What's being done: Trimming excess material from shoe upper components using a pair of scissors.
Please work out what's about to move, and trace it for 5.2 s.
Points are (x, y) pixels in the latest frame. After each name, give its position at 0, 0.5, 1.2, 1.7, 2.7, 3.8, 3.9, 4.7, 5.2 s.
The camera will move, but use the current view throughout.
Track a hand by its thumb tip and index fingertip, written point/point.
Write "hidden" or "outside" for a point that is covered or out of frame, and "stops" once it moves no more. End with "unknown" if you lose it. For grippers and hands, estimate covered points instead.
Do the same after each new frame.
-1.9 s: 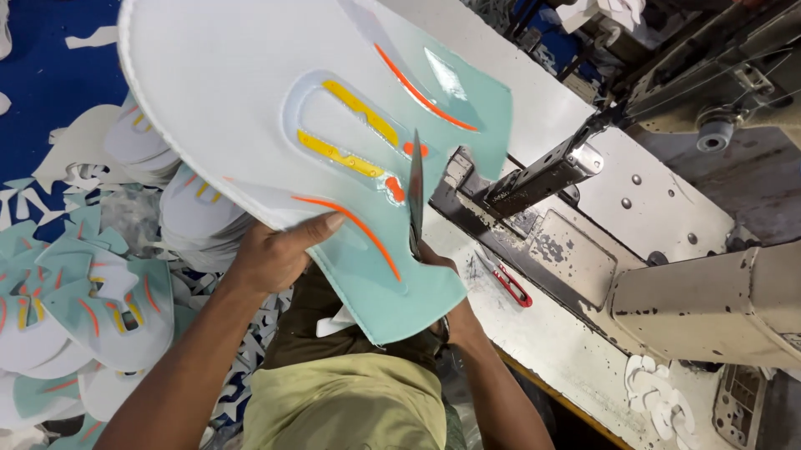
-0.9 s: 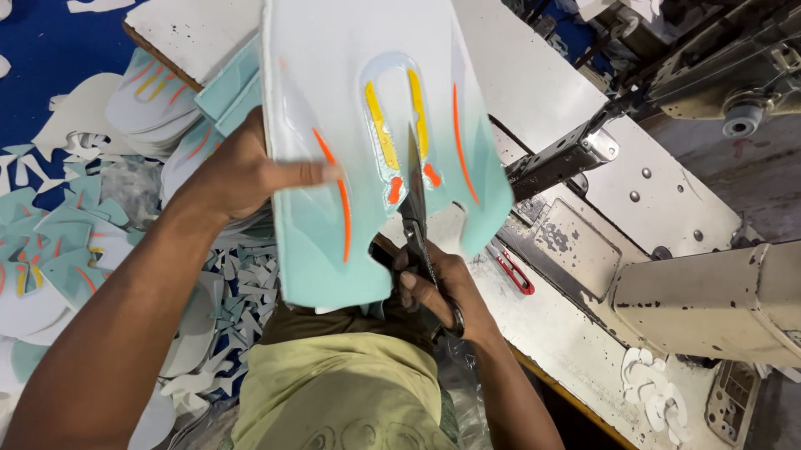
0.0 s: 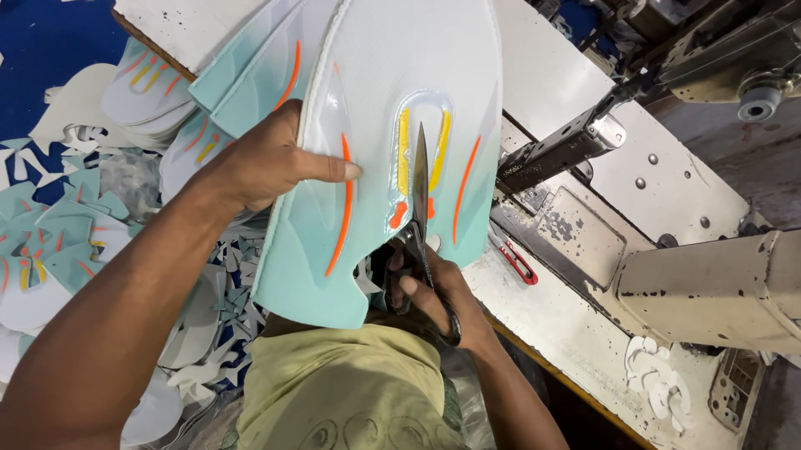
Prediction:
large black-handled scissors: (418, 230) (420, 225) (423, 222) (429, 210) (422, 176) (416, 169) (424, 167) (430, 181) (394, 193)
white and mint shoe upper: (400, 150) (401, 159) (393, 177) (399, 196) (405, 213) (407, 191) (411, 192) (420, 194) (406, 192)
left hand: (353, 174)/(360, 134) (356, 185)/(362, 135) (368, 181)/(374, 149) (380, 199)/(388, 170) (371, 187)/(373, 141) (332, 204)/(334, 169) (336, 207)/(338, 174) (349, 214)/(347, 190) (345, 194)/(343, 158)
right hand: (403, 283)/(395, 269) (398, 270)/(397, 265) (401, 284)/(393, 252) (404, 273)/(400, 234) (408, 263)/(407, 246) (383, 277)/(390, 242) (379, 274)/(382, 247) (396, 287)/(406, 255) (393, 293)/(394, 272)

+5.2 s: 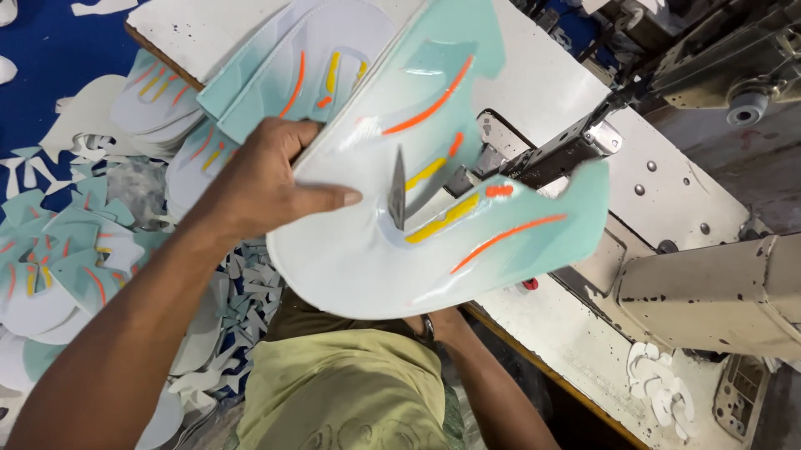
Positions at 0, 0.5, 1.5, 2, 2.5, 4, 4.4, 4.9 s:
large black-handled scissors: (398, 200) (406, 173) (413, 179) (416, 173) (422, 168) (427, 190) (428, 191) (413, 194)
white and mint shoe upper: (413, 200) (412, 174) (387, 180) (390, 179) (398, 198) (397, 233) (394, 226) (380, 231)
left hand: (353, 202)/(351, 166) (371, 218)/(362, 167) (362, 182)/(341, 137) (374, 198)/(355, 150) (382, 218)/(364, 169) (349, 227)/(360, 142) (346, 213)/(354, 157) (332, 217)/(336, 181)
right hand: (397, 300)/(398, 279) (395, 291)/(396, 267) (410, 286)/(409, 265) (421, 286)/(419, 264) (435, 284)/(431, 262) (456, 270)/(444, 245) (462, 265)/(446, 240) (417, 304)/(431, 263)

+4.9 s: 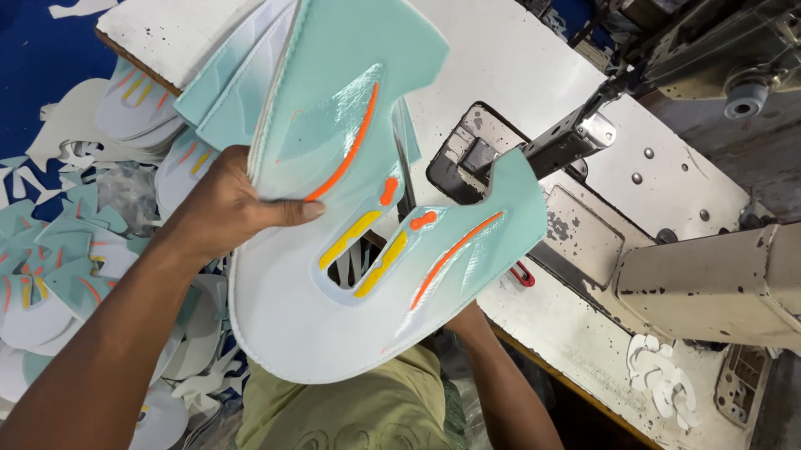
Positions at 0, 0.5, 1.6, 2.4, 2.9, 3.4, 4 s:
large black-handled scissors: (407, 188) (379, 230) (317, 164) (379, 225) (444, 213) (432, 217) (397, 269)
white and mint shoe upper: (363, 231) (147, 281) (243, 310) (105, 297) (36, 291) hidden hidden
white and mint shoe upper: (244, 94) (244, 94) (244, 94) (244, 94) (313, 83) (335, 65) (315, 133)
left hand: (318, 217)/(320, 180) (79, 286)/(71, 242) (225, 313)/(230, 263) unknown
right hand: (414, 299)/(428, 257) (371, 271)/(376, 269) (293, 256)/(281, 237) (355, 272)/(366, 248) (435, 244)/(419, 232) (426, 252)/(408, 237) (381, 315)/(379, 287)

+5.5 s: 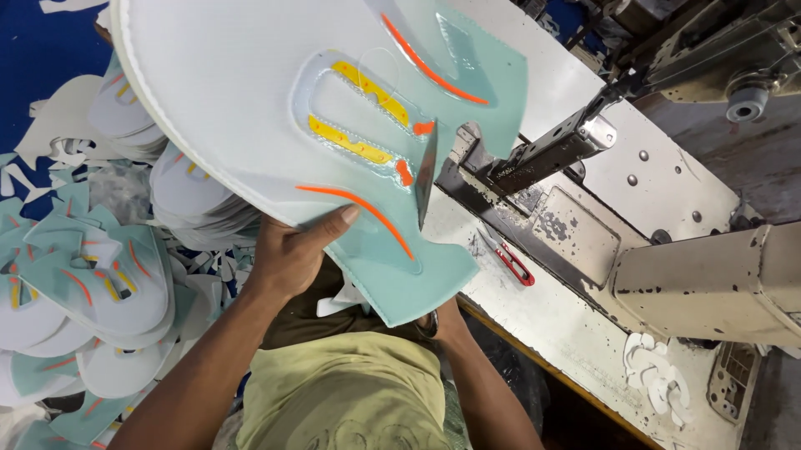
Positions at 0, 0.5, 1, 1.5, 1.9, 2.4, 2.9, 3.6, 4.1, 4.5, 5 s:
large black-handled scissors: (425, 188) (424, 200) (421, 235) (420, 240) (419, 244) (417, 244) (415, 243) (420, 243) (424, 234) (428, 218) (425, 196)
white and mint shoe upper: (350, 119) (361, 132) (396, 142) (402, 154) (410, 156) (406, 161) (400, 171) (406, 181) (405, 200) (405, 203) (407, 207)
left hand: (349, 217)/(346, 190) (346, 223)/(348, 196) (340, 207)/(347, 167) (355, 195)/(355, 159) (361, 190)/(361, 159) (354, 192)/(359, 156) (351, 205)/(356, 161) (356, 214)/(360, 168) (375, 195)/(377, 173) (377, 200)/(383, 171) (381, 204)/(385, 171)
right hand: (416, 283)/(410, 281) (394, 260)/(396, 232) (416, 295)/(403, 269) (410, 299)/(400, 271) (407, 306)/(396, 261) (396, 292)/(394, 281) (395, 292)/(393, 285) (400, 284)/(402, 280) (408, 300)/(400, 284) (395, 291)/(395, 236) (393, 276)/(401, 227)

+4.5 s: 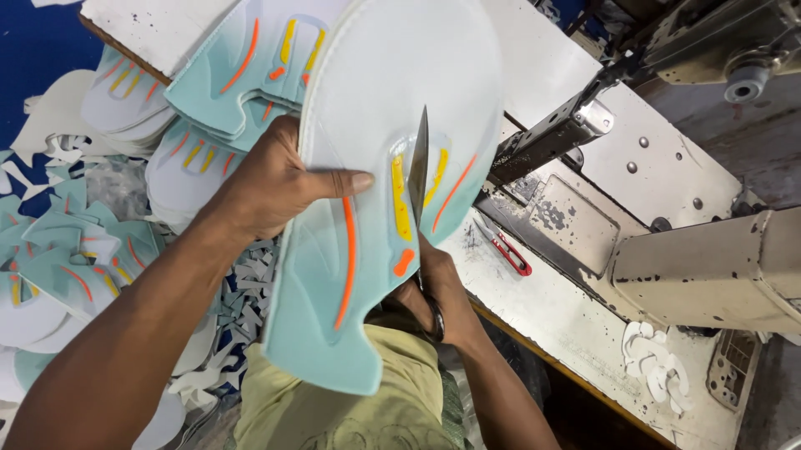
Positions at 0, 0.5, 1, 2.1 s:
large black-handled scissors: (418, 200) (416, 180) (430, 154) (417, 169)
white and mint shoe upper: (390, 181) (389, 180) (399, 194) (404, 198)
left hand: (366, 183)/(372, 154) (370, 187)/(374, 153) (375, 193)/(379, 154) (335, 198)/(338, 151)
right hand: (386, 274)/(385, 220) (385, 261)/(394, 212) (399, 267)/(415, 227) (372, 237)/(369, 226)

